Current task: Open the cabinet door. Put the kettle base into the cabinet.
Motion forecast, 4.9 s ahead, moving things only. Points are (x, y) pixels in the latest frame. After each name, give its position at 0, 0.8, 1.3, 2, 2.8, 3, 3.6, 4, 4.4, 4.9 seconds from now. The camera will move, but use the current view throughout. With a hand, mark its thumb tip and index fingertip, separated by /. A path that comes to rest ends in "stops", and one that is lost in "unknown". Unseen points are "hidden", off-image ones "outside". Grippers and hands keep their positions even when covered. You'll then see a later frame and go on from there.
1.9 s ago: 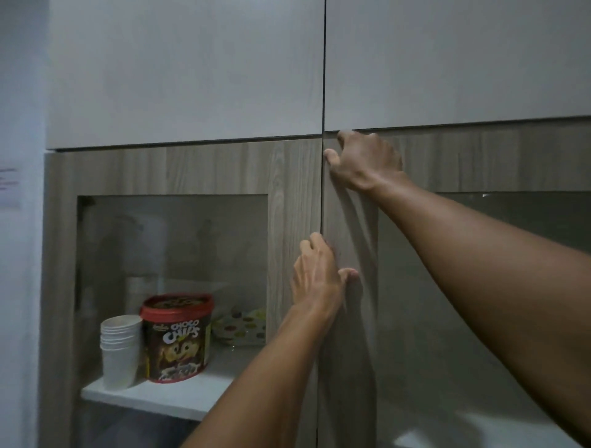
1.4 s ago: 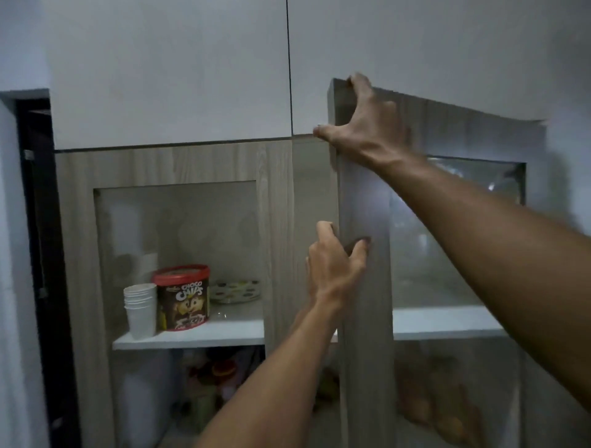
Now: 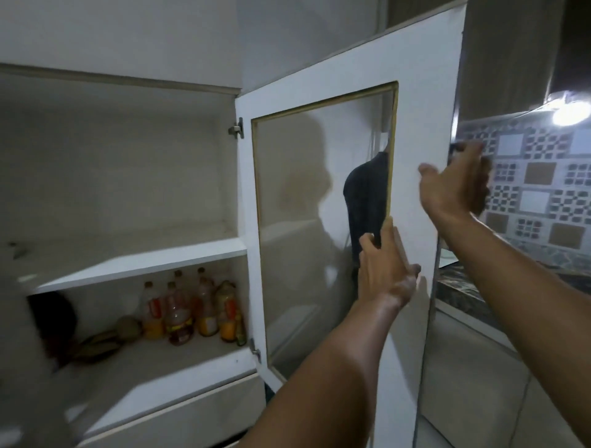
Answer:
wood-framed glass cabinet door: (342, 240) hidden hidden hidden (246, 236) stops
round black kettle base: hidden outside outside outside outside (56, 244) (132, 244) (133, 242) (124, 248) (124, 248)
round black kettle base: hidden outside outside outside (73, 255) (150, 230) (182, 237) (180, 234) (174, 241) (174, 241)
left hand: (419, 263)/(392, 213) outside outside outside outside (94, 265)/(50, 235) (155, 249)/(125, 242) (156, 249)/(123, 238) (83, 263)/(51, 257) unknown
right hand: (423, 158)/(453, 148) outside outside outside (34, 287)/(79, 249) (121, 254)/(152, 223) (162, 246)/(187, 232) (165, 237)/(188, 222) (107, 255)/(124, 239) outside

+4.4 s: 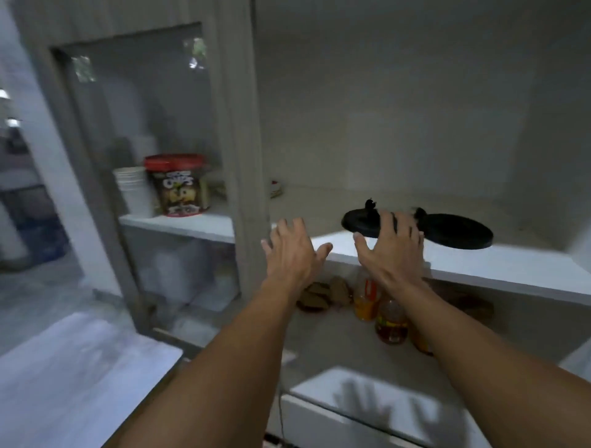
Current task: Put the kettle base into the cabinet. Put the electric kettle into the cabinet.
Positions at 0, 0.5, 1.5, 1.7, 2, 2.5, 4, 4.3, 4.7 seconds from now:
steel electric kettle with black handle: outside outside outside outside outside (320, 205) (385, 174) (373, 177) (363, 175)
steel electric kettle with black handle: outside outside outside outside (96, 399) (517, 224) (468, 183) (455, 186) (454, 188)
left hand: (329, 241)/(299, 220) outside outside outside outside (336, 124)/(327, 160) (381, 148)/(376, 148) (367, 150)/(363, 151) (373, 177)/(362, 178)
right hand: (357, 236)/(381, 215) outside outside outside (0, 378)/(50, 386) (539, 156)/(520, 185) (479, 158)/(480, 161) (460, 167)/(458, 174) (458, 182)/(464, 190)

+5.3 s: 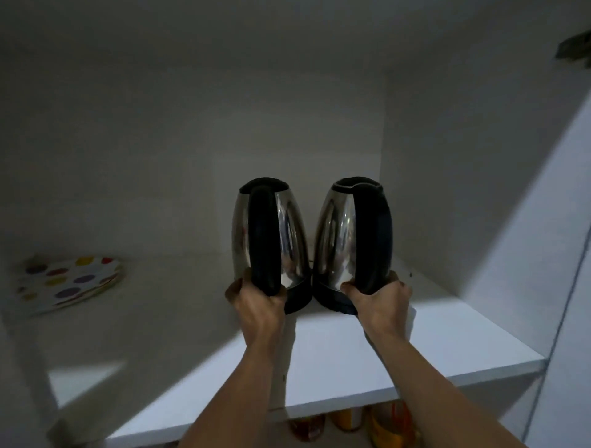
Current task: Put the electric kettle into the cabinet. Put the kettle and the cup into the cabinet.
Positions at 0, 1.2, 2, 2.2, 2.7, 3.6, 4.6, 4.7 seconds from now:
round black kettle base: (282, 303) (276, 268) (265, 269) stops
round black kettle base: (344, 302) (329, 258) stops
steel electric kettle with black handle: (270, 240) (270, 221) (261, 221) stops
steel electric kettle with black handle: (353, 240) (331, 214) stops
lime yellow plastic pitcher: hidden hidden hidden hidden hidden hidden (423, 364) (372, 315)
clear jug with green lid: hidden hidden hidden hidden hidden hidden (162, 422) (184, 339)
left hand: (281, 291)/(265, 280) (269, 281)/(247, 274) unknown
right hand: (345, 283)/(371, 283) (338, 265)/(358, 256) outside unknown

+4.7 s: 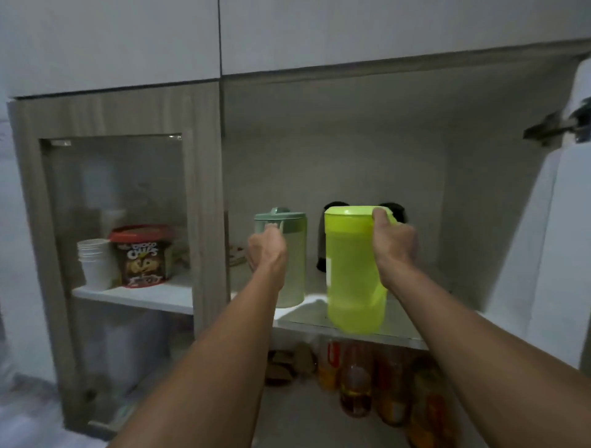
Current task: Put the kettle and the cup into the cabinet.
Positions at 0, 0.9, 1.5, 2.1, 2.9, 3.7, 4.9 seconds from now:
lime yellow plastic pitcher: (356, 268) (301, 233) stops
clear jug with green lid: (282, 257) (269, 237) stops
left hand: (270, 227)/(279, 238) (264, 223)/(266, 234) (272, 227)/(265, 243) (246, 279)/(246, 297) unknown
right hand: (381, 207)/(378, 229) (299, 202)/(298, 217) (301, 214)/(306, 232) (280, 269)/(289, 291) unknown

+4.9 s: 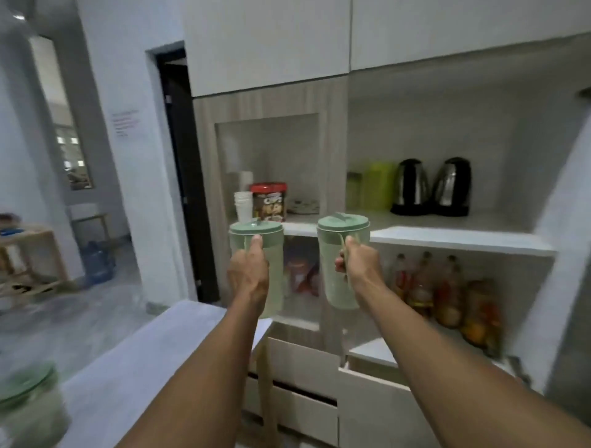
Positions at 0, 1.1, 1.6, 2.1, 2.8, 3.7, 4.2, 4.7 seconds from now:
clear jug with green lid: (258, 266) (429, 196) (433, 193) stops
clear jug with green lid: (344, 260) (482, 198) (485, 193) (488, 194) (483, 195) stops
clear jug with green lid: (32, 408) (32, 408) (32, 408) (32, 408) (32, 408) (32, 408) (31, 397) (107, 355)
left hand: (255, 234)/(267, 253) (432, 178)/(436, 191) (430, 175)/(428, 183) (436, 180)/(425, 191) (336, 210)/(322, 219) outside outside outside/(4, 375)
right hand: (348, 237)/(337, 251) (487, 186)/(477, 192) (486, 183)/(477, 190) (492, 188)/(510, 206) (379, 209)/(379, 225) (17, 381)/(39, 390) (10, 412)/(30, 413) (90, 334)/(99, 354)

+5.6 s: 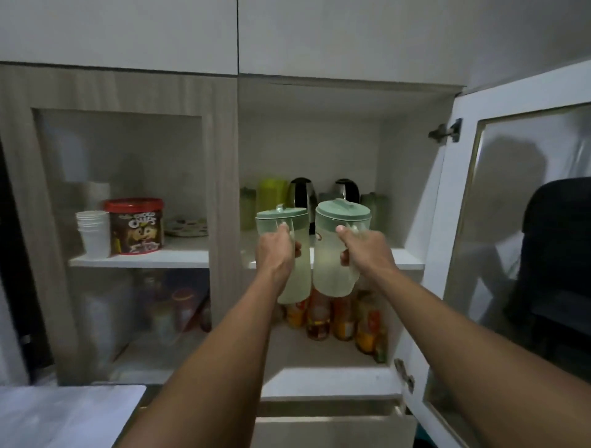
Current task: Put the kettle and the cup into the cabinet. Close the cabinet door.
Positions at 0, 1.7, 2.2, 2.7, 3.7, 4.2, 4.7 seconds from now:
wood-framed glass cabinet door: (517, 268) (517, 268) (517, 268) (517, 268) (517, 268) (569, 241) (575, 284)
clear jug with green lid: (284, 255) (249, 209) (246, 207) hidden hidden hidden hidden
clear jug with green lid: (340, 248) (272, 210) (273, 215) (273, 215) hidden hidden hidden
left hand: (283, 224)/(299, 240) (248, 197)/(242, 209) (273, 218)/(263, 224) (414, 242)/(409, 249) outside outside outside
right hand: (339, 225)/(340, 247) (269, 202)/(275, 207) (303, 222)/(314, 226) (480, 260)/(501, 271) outside outside outside

